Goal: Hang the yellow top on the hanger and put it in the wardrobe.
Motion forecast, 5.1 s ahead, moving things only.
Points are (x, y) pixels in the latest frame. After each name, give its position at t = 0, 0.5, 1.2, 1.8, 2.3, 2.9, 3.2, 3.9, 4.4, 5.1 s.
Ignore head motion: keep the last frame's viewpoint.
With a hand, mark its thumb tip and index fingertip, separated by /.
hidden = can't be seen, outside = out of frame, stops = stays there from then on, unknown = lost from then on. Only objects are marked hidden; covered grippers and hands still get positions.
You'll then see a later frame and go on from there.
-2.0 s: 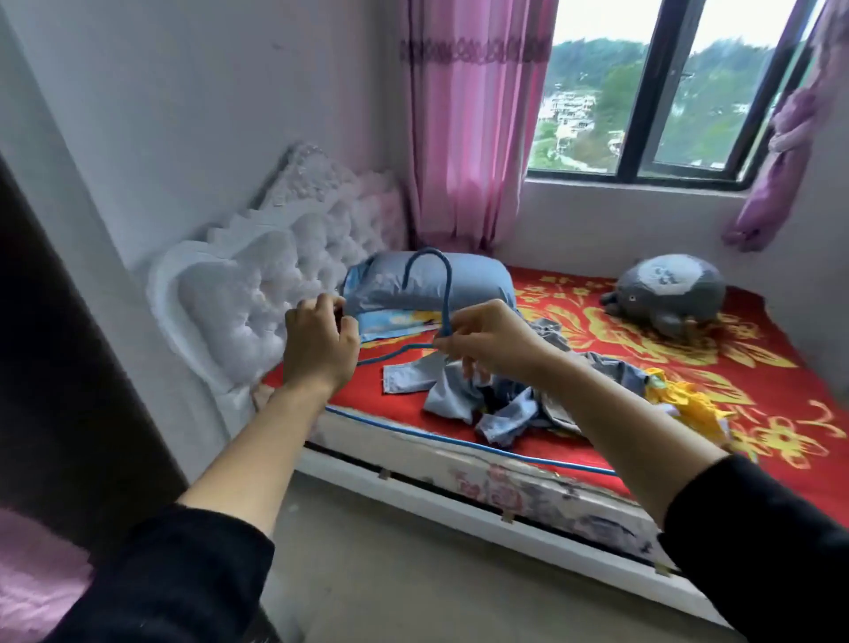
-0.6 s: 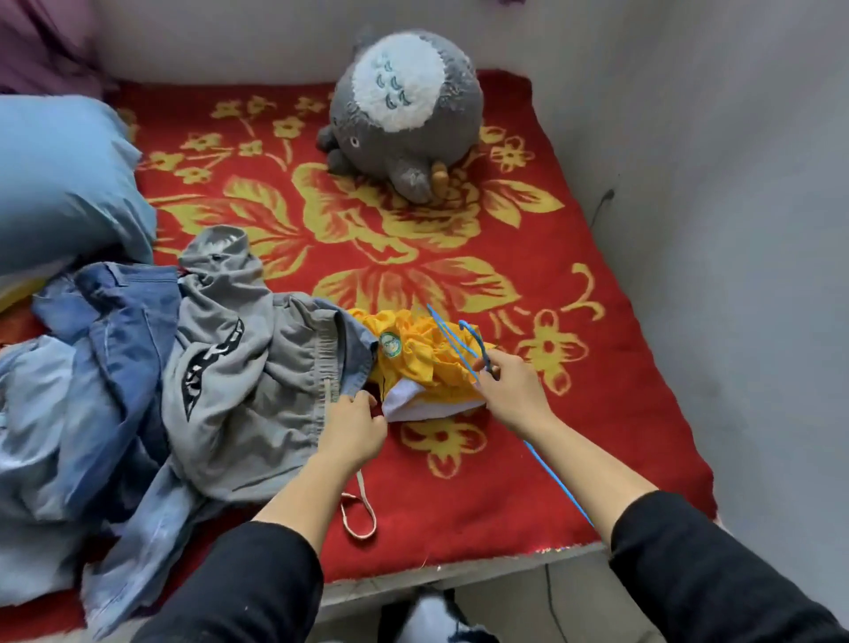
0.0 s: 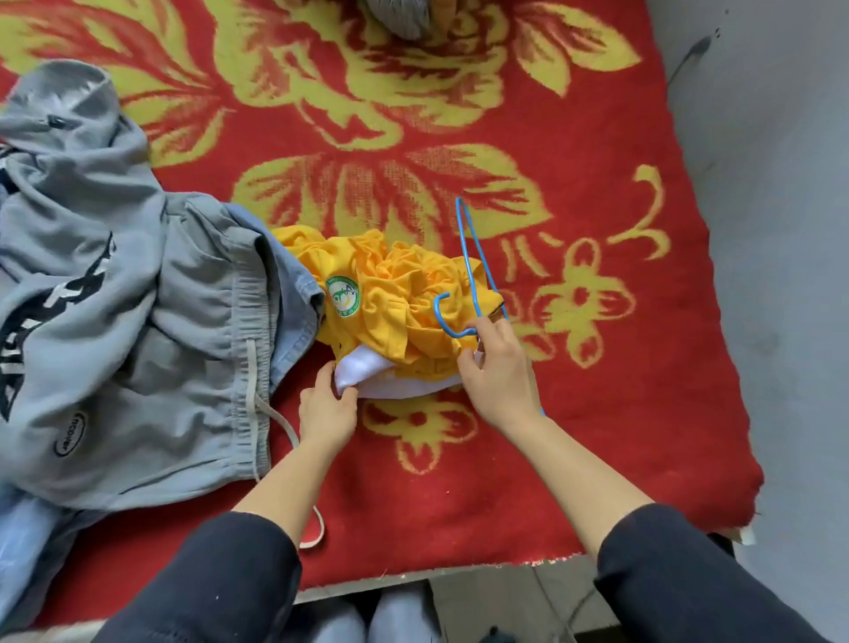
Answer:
blue hanger: (480, 312) (396, 285) hidden hidden hidden hidden hidden hidden hidden hidden
yellow polo top: (391, 312) (362, 324) (215, 322) hidden (42, 474) hidden outside (56, 541) hidden hidden
left hand: (346, 387)/(334, 365) (333, 384)/(328, 371) (275, 444)/(254, 442) unknown
right hand: (467, 348)/(463, 327) (372, 386)/(344, 303) unknown

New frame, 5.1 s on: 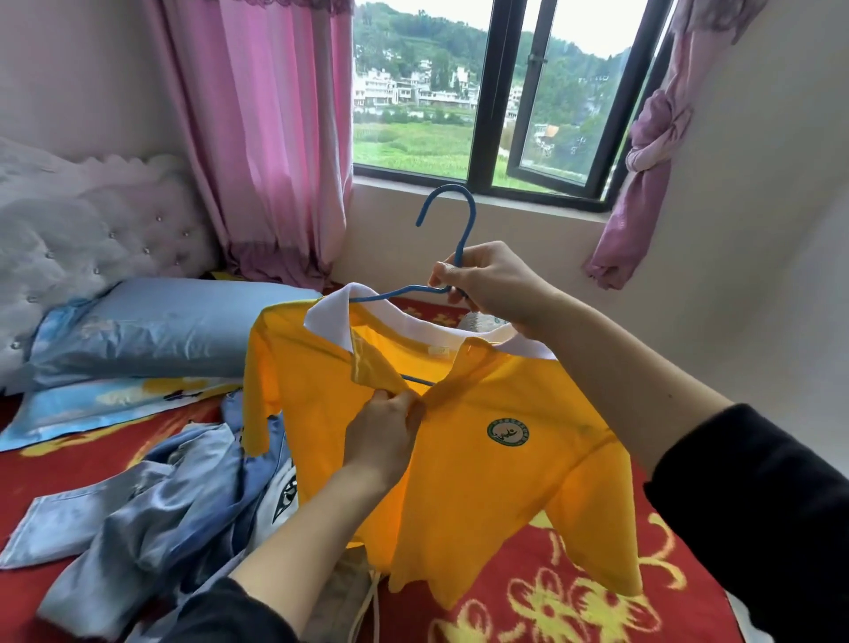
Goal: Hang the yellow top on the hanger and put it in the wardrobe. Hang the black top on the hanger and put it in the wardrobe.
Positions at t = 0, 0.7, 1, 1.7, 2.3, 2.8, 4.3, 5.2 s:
blue hanger: (442, 289) (141, 345) hidden hidden hidden hidden hidden hidden
yellow polo top: (444, 451) (353, 447) (232, 495) outside hidden hidden outside outside
left hand: (419, 393)/(418, 394) (228, 586)/(232, 596) outside unknown
right hand: (436, 260)/(431, 281) (148, 293)/(159, 305) outside unknown

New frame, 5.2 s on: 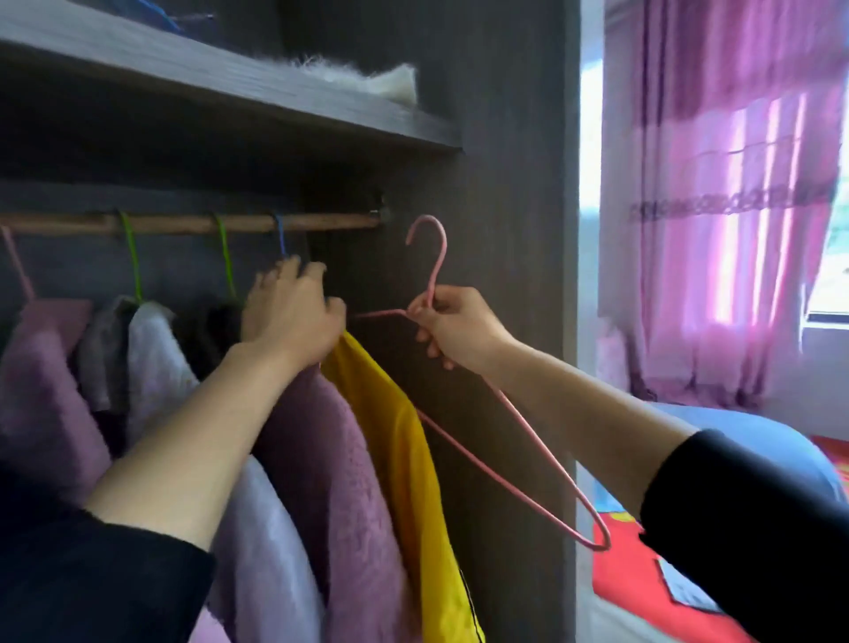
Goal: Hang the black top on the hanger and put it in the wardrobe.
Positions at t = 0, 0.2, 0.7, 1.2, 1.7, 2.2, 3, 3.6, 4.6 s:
pink hanger: (451, 365) (533, 466) hidden hidden hidden hidden hidden hidden hidden
left hand: (335, 296)/(319, 262) (409, 371)/(402, 337) outside unknown
right hand: (414, 305)/(410, 313) (499, 406)/(490, 418) unknown

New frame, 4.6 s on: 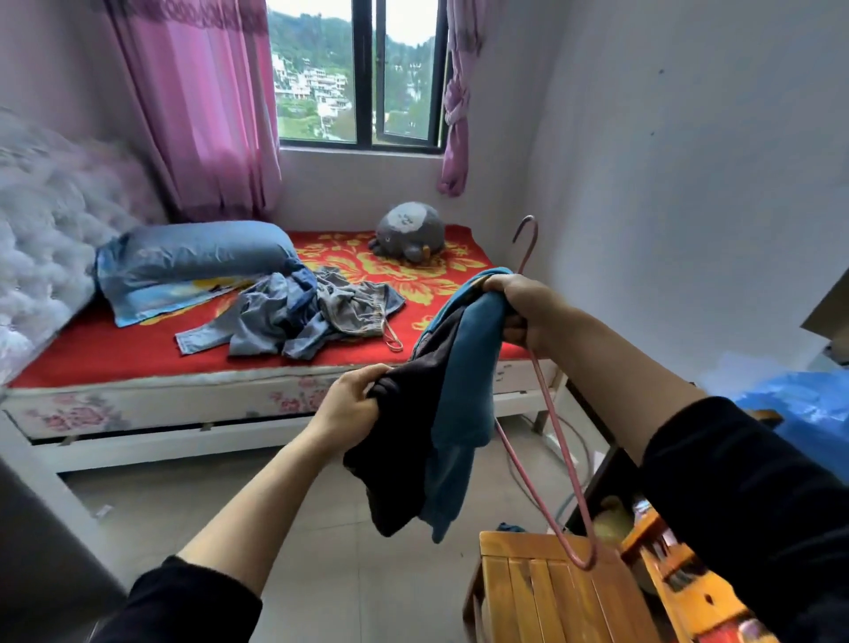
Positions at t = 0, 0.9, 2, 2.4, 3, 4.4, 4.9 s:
pink hanger: (531, 384) (475, 445) (509, 389) (522, 393) (523, 388) (459, 258) (392, 347)
black and teal top: (431, 404) (409, 473) (447, 455) (458, 458) (417, 450) (377, 476) (371, 483)
left hand: (376, 402)/(412, 388) (432, 341)/(428, 352) (421, 444)/(422, 435) (405, 432)/(413, 438) (394, 315)/(403, 319) (339, 321)/(347, 327) (291, 316)/(296, 321)
right hand: (484, 286)/(483, 297) (430, 391)/(433, 382) (475, 309)/(473, 325) (494, 320)/(499, 332) (504, 337)/(506, 348) (494, 231)/(482, 265) (428, 347)/(431, 388)

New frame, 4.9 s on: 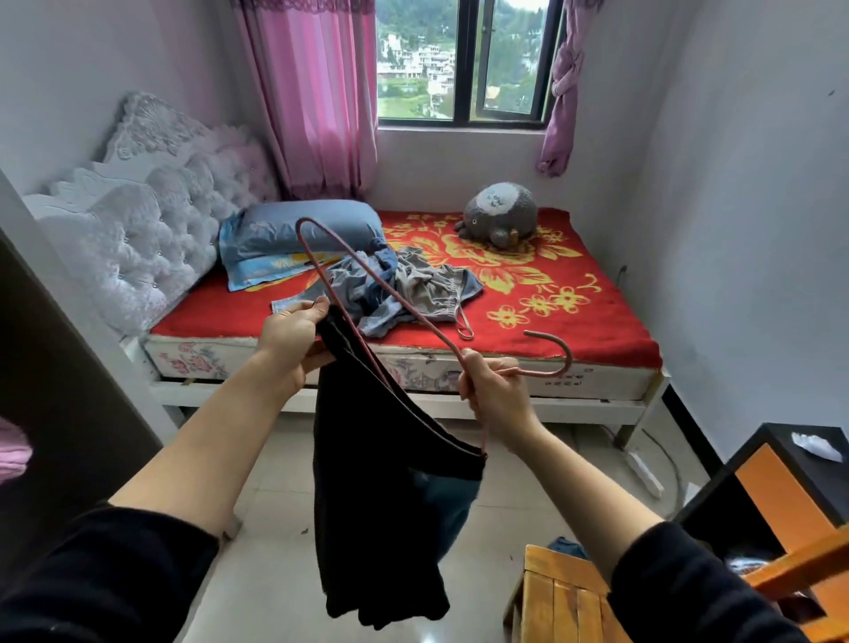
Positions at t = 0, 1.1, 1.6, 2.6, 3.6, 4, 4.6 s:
pink hanger: (424, 345) (388, 333) (322, 290) outside outside outside outside
black and teal top: (385, 484) (382, 460) (329, 458) (118, 330) outside outside outside
left hand: (328, 301)/(329, 308) (332, 336)/(328, 345) (247, 335)/(253, 343) outside outside outside outside
right hand: (466, 348)/(461, 395) (399, 314)/(415, 333) (342, 279)/(361, 298) outside/(24, 190) outside outside outside

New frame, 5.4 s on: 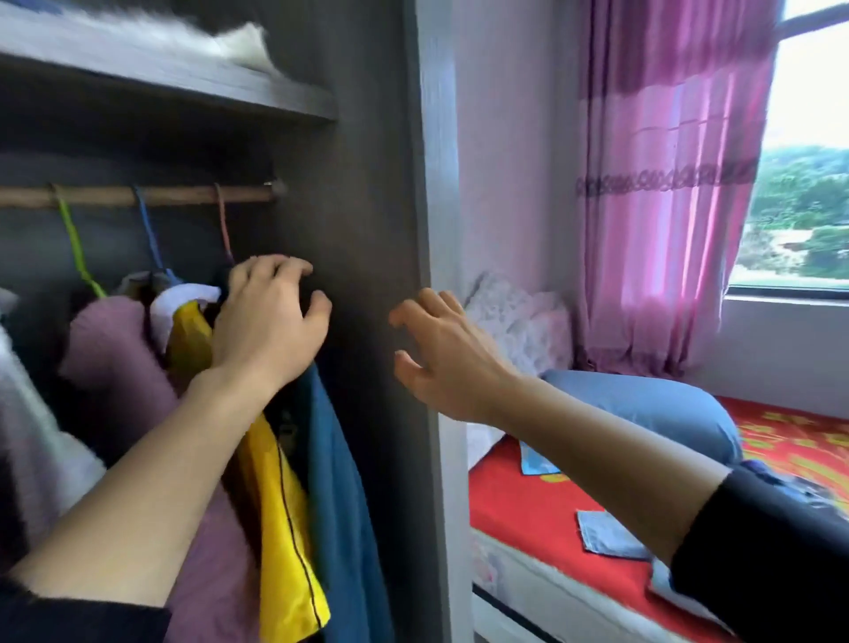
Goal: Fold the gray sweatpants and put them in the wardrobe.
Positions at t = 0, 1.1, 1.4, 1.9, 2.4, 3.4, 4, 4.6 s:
left hand: (317, 288)/(305, 265) outside outside outside outside outside outside outside
right hand: (392, 345)/(387, 310) outside outside outside outside outside outside outside

